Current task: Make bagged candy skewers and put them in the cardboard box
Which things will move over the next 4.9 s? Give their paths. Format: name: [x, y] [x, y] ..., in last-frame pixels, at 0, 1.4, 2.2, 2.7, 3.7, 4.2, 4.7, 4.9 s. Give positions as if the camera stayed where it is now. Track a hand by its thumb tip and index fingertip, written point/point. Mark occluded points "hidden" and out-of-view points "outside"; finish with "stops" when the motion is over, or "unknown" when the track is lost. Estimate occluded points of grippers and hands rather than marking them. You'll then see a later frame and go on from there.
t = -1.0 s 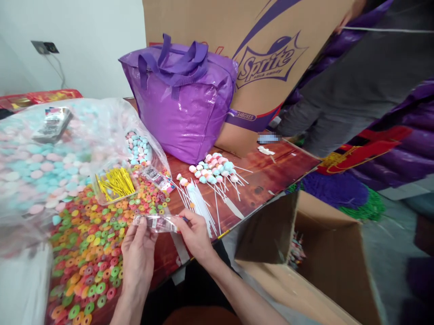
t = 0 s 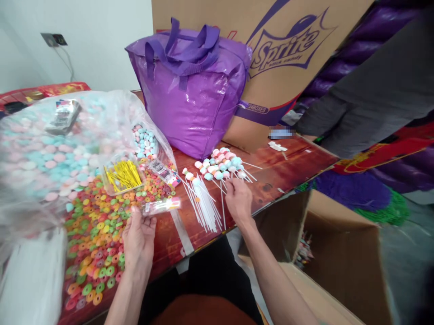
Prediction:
clear printed candy wrapper: [157, 208] [168, 217] [148, 213] [138, 215] [92, 216] [98, 213] stops
pastel marshmallow candy skewer: [217, 174] [176, 221] [145, 215] [134, 217] [80, 220] [86, 217] [88, 215] [90, 215]
left hand: [137, 207]/[141, 207] [159, 208]/[160, 209] [156, 219]/[163, 215] [146, 222]/[156, 218] [103, 232]/[105, 236] [102, 231]/[110, 235] [103, 230]/[101, 230] [102, 231]/[101, 230]
right hand: [229, 183]/[225, 186] [195, 225]/[191, 231] [170, 224]/[172, 219] [153, 228]/[153, 227] [133, 179]/[130, 176] [129, 175]/[127, 173] [129, 180]/[130, 175] [133, 176]/[130, 175]

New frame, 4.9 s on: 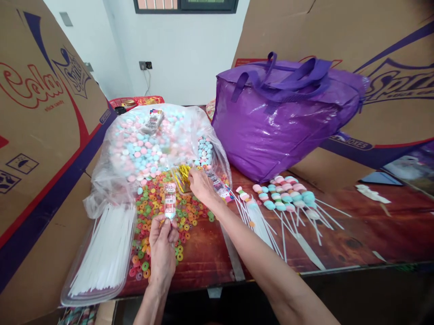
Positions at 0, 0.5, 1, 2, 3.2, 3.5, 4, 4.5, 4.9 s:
clear printed candy wrapper: [170, 201] [171, 200] [200, 203] [219, 214] [233, 228] [231, 206] outside hidden hidden
pastel marshmallow candy skewer: [170, 203] [171, 202] [199, 205] [218, 216] [234, 229] [232, 209] outside hidden hidden
gold twist tie: hidden [190, 174] [196, 220] [214, 235] [238, 233] [249, 234] outside hidden hidden
left hand: [171, 220]/[166, 218] [174, 217]/[167, 217] [197, 222]/[193, 224] [217, 231]/[211, 232] unknown
right hand: [193, 178]/[189, 177] [193, 176]/[188, 179] [201, 221]/[199, 228] [219, 231]/[219, 235] [244, 234]/[240, 242] [259, 244]/[249, 253] outside [270, 219]/[267, 217] [267, 217]/[257, 216]

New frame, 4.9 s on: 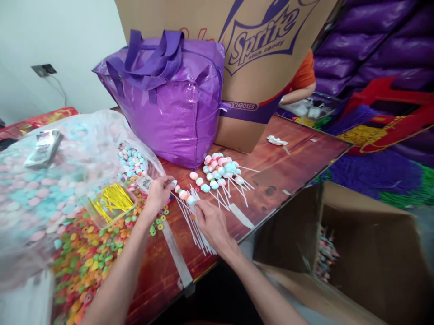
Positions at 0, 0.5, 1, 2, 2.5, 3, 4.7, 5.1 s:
pastel marshmallow candy skewer: [185, 197] [186, 214] [182, 222] [197, 206] stops
clear printed candy wrapper: hidden hidden hidden [151, 189] [169, 223] [159, 240] [174, 255] [179, 253]
small pale marshmallow: [174, 183] [177, 201] [174, 211] hidden hidden hidden hidden hidden
left hand: [172, 184]/[175, 181] [175, 202]/[178, 197] [175, 213]/[177, 205] [162, 196]/[162, 195] [168, 219]/[172, 218] [149, 244]/[155, 236] [171, 248]/[167, 248] [156, 246]/[158, 247]
right hand: [198, 207]/[192, 209] [201, 226]/[194, 227] [194, 237]/[188, 242] [209, 220]/[208, 217] [175, 230]/[174, 224] [167, 239]/[171, 244] [195, 251]/[197, 266] [203, 246]/[202, 254]

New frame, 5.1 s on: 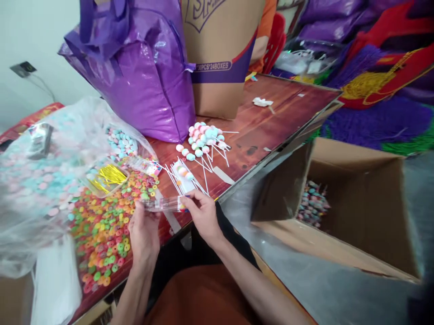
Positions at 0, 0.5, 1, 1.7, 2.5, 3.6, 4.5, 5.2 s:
pastel marshmallow candy skewer: [184, 172] [184, 172] [184, 172] [184, 172] [184, 172] [169, 191] [167, 205] [162, 205]
clear printed candy wrapper: [163, 204] [153, 209] [150, 210] [146, 206] [148, 200] [139, 198] [136, 199] [135, 196]
left hand: [143, 200]/[147, 202] [138, 209]/[138, 211] [131, 208]/[133, 214] [138, 206]/[139, 208] [140, 202]/[141, 205] [128, 198]/[135, 203] [121, 198]/[127, 202] [141, 196]/[147, 195]
right hand: [183, 197]/[183, 204] [171, 202]/[173, 204] [168, 202]/[171, 206] [162, 201]/[163, 200] [161, 202]/[164, 190] [188, 199]/[184, 205] [184, 208]/[184, 214] [180, 211]/[176, 216]

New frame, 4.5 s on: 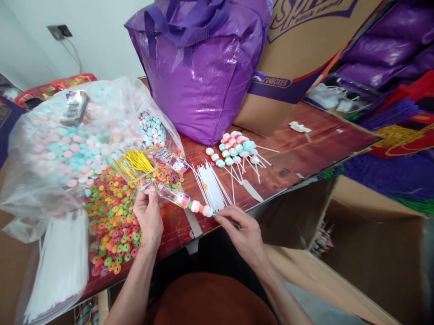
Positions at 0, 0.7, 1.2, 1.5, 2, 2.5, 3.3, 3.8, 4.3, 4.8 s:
pastel marshmallow candy skewer: [197, 207] [190, 205] [189, 206] [187, 207] [186, 203] [183, 199] [176, 195] [160, 196] [118, 197] [126, 196]
clear printed candy wrapper: [167, 192] [166, 188] [169, 189] [169, 187] [170, 187] [174, 190] [172, 190] [157, 192] [115, 194] [123, 194]
left hand: [155, 188]/[155, 193] [175, 190]/[176, 190] [177, 192]/[180, 191] [173, 191]/[177, 190] [178, 190]/[181, 191] [184, 194]/[188, 197] [186, 198]/[190, 198] [172, 204]/[179, 200] [124, 208]/[128, 215] [126, 209]/[134, 215]
right hand: [218, 215]/[216, 220] [211, 216]/[204, 220] [204, 219]/[204, 230] [199, 222]/[200, 230] [204, 216]/[201, 225] [201, 214]/[193, 218] [194, 218]/[196, 233] [175, 203]/[179, 219] [144, 172]/[143, 177] [143, 159]/[143, 157]

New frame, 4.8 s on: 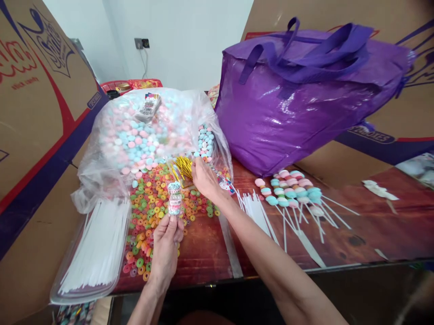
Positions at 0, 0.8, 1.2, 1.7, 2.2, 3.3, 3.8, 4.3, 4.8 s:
pastel marshmallow candy skewer: [175, 201] [170, 202] [173, 202] [180, 199] [208, 205] [226, 211] [240, 216] [274, 226] hidden
clear printed candy wrapper: [175, 199] [170, 200] [173, 199] [180, 196] [209, 202] [227, 208] [239, 213] [273, 220] hidden
gold twist tie: hidden hidden [190, 164] [191, 205] [200, 220] [223, 225] [245, 237] [282, 260] hidden
left hand: [177, 216]/[179, 225] [173, 217]/[170, 221] [175, 217]/[173, 221] [182, 213]/[177, 215] [208, 222]/[200, 222] [231, 232]/[220, 230] [232, 222]/[244, 231] unknown
right hand: [195, 168]/[193, 165] [194, 170]/[189, 169] [194, 169]/[188, 170] [193, 202]/[192, 206] [207, 219]/[208, 226] [237, 236]/[223, 230] [247, 234]/[242, 240] [293, 273]/[275, 275] [418, 319]/[395, 306]

